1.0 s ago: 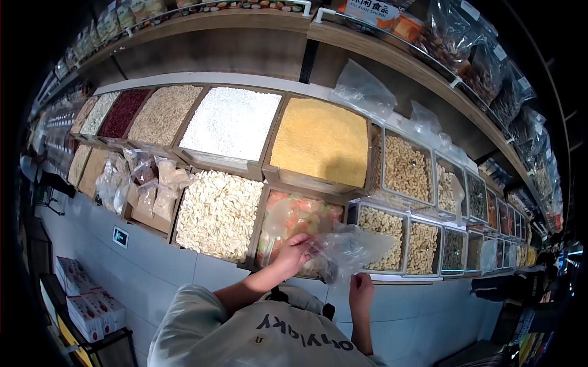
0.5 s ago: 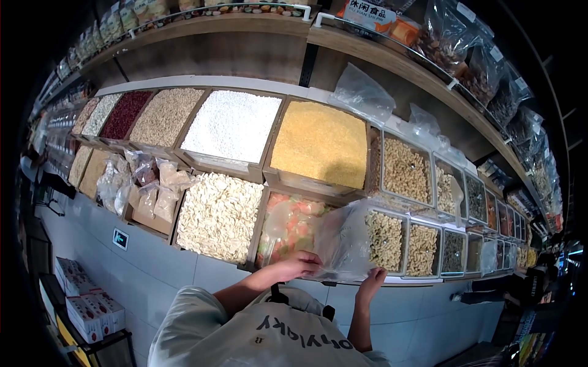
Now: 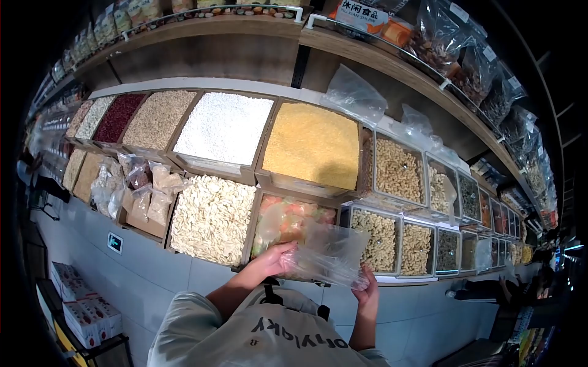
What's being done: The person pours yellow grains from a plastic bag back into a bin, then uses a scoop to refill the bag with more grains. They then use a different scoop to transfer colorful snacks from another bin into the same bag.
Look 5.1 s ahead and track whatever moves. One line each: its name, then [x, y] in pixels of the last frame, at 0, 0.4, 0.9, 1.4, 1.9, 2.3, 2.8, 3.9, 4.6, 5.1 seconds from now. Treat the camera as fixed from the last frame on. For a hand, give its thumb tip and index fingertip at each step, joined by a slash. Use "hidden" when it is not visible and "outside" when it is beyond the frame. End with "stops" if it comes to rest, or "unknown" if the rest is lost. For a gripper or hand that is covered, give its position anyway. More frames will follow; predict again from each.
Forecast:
clear plastic bag: [329, 254] [335, 250] [337, 248] [333, 255] [331, 259] [329, 268] [326, 263] [327, 258] [327, 266] [327, 264]
left hand: [295, 243]/[299, 246] [307, 263]/[305, 256] [303, 256]/[301, 245] [295, 241]/[293, 236] [306, 256]/[304, 259] [298, 250]/[299, 251] [303, 248]/[301, 246] [290, 242]/[291, 236] [296, 238]/[299, 237] [298, 247]/[298, 244]
right hand: [369, 268]/[365, 265] [357, 273]/[364, 263] [371, 266]/[368, 263] [352, 275]/[354, 278] [371, 272]/[367, 269] [373, 272]/[363, 268] [344, 281]/[351, 269] [358, 272]/[360, 273] [375, 270]/[367, 263] [356, 284]/[365, 263]

